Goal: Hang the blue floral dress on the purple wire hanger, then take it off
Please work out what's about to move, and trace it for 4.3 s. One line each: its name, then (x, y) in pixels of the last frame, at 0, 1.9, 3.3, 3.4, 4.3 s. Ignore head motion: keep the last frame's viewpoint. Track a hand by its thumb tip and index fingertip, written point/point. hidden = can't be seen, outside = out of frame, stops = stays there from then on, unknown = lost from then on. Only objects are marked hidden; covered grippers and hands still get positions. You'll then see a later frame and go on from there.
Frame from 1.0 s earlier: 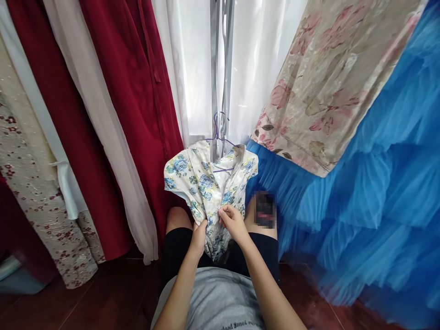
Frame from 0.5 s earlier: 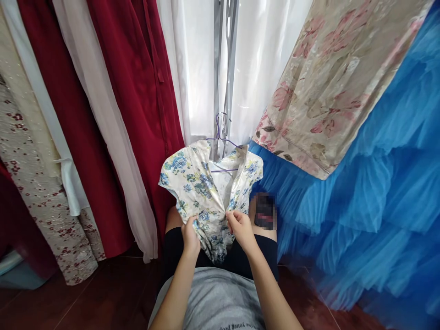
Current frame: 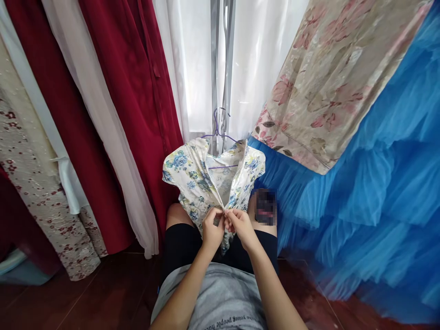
blue floral dress: (213, 191) (224, 215) (214, 199) (215, 198) (217, 189)
left hand: (225, 215)/(225, 218) (212, 180)/(216, 183) (179, 172)/(177, 177) (176, 175)/(173, 181) (191, 132)/(186, 140)
right hand: (224, 211)/(226, 220) (234, 188)/(222, 197) (227, 149)/(225, 148) unknown

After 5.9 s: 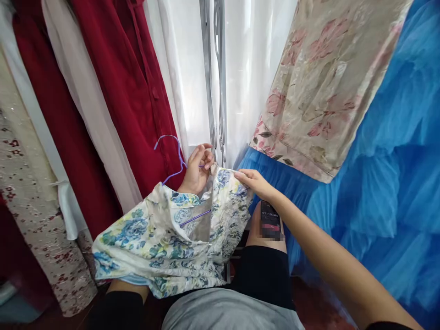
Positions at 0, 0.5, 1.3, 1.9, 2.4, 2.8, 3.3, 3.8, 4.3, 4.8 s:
blue floral dress: (175, 240) (231, 204) (226, 201) (225, 205) (221, 204) (223, 208) (227, 196) (228, 209) (224, 200) (242, 195)
purple wire hanger: (183, 183) (242, 149) (231, 144) (228, 161) stops
right hand: (236, 174)/(239, 183) (290, 158)/(287, 165) (279, 152)/(276, 159) (237, 217)/(241, 215) (235, 218)/(238, 228) (249, 221)/(249, 230) (240, 197)/(244, 202) (240, 156)/(241, 161) (230, 183)/(233, 188) (250, 209)/(251, 215)

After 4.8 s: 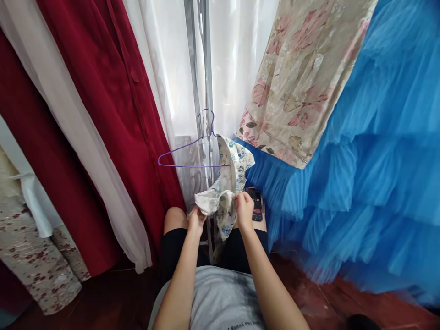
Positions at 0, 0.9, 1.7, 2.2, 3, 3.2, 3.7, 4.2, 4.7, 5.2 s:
blue floral dress: (228, 183) (234, 186) (245, 218) (224, 246) (212, 205) (209, 222) (229, 215) (205, 205) (201, 196) (204, 200)
purple wire hanger: (205, 149) (205, 149) (205, 149) (205, 149) (205, 149) (205, 149) (205, 149) (205, 149) (215, 148) (213, 149)
left hand: (198, 201)/(198, 203) (219, 200)/(224, 207) (230, 210)/(236, 219) (201, 215)/(223, 230) (180, 211)/(181, 204) (185, 206)/(191, 202) (219, 226)/(222, 222) (167, 176)/(174, 175) (184, 147)/(180, 139) (189, 149)/(185, 151)

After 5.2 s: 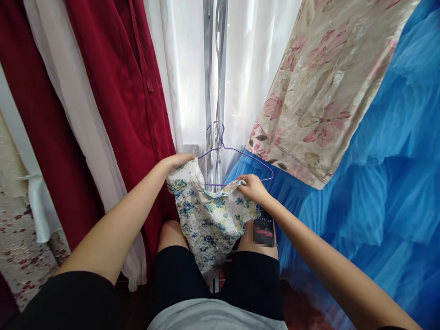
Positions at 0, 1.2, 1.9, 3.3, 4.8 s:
blue floral dress: (208, 215) (207, 217) (211, 221) (215, 209) hidden
purple wire hanger: (223, 163) (222, 164) (222, 163) (216, 157) hidden
left hand: (195, 160)/(191, 162) (198, 157)/(194, 161) (204, 158)/(202, 163) (182, 154)/(184, 150) unknown
right hand: (238, 187)/(233, 188) (239, 191)/(232, 189) (243, 188)/(235, 184) (261, 166)/(246, 175) (253, 262)/(236, 254)

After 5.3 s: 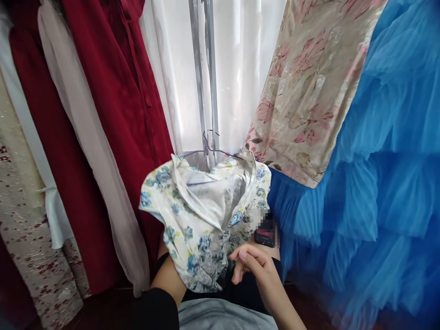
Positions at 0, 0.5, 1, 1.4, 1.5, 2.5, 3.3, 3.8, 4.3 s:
blue floral dress: hidden (207, 210) (204, 210) (205, 208) (205, 208) (207, 213) (213, 227) (211, 250) (225, 235)
right hand: (239, 247)/(230, 258) (218, 219)/(221, 227) (215, 223)/(218, 231) (211, 233)/(211, 241) (211, 230)/(210, 237) (208, 166)/(208, 173) (222, 216)/(221, 224) (212, 225)/(208, 228) (252, 207)/(253, 203)

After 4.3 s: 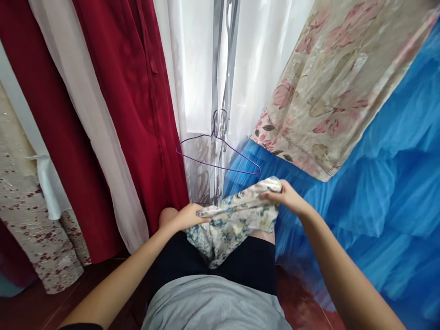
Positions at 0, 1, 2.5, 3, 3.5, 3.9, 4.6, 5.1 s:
blue floral dress: (230, 220) (216, 193) (216, 185) (156, 232) (233, 196) (216, 194) stops
purple wire hanger: (217, 152) (213, 143) (198, 132) (169, 181) (250, 139) (228, 138) (227, 146) (227, 146)
left hand: (214, 222)/(206, 223) (176, 150)/(180, 147) (192, 136)/(189, 144) (193, 138)/(204, 158) (194, 188)/(205, 188) (197, 209)/(196, 203) (213, 238)/(214, 230) (198, 236)/(199, 232)
right hand: (262, 195)/(263, 192) (242, 150)/(241, 151) unknown

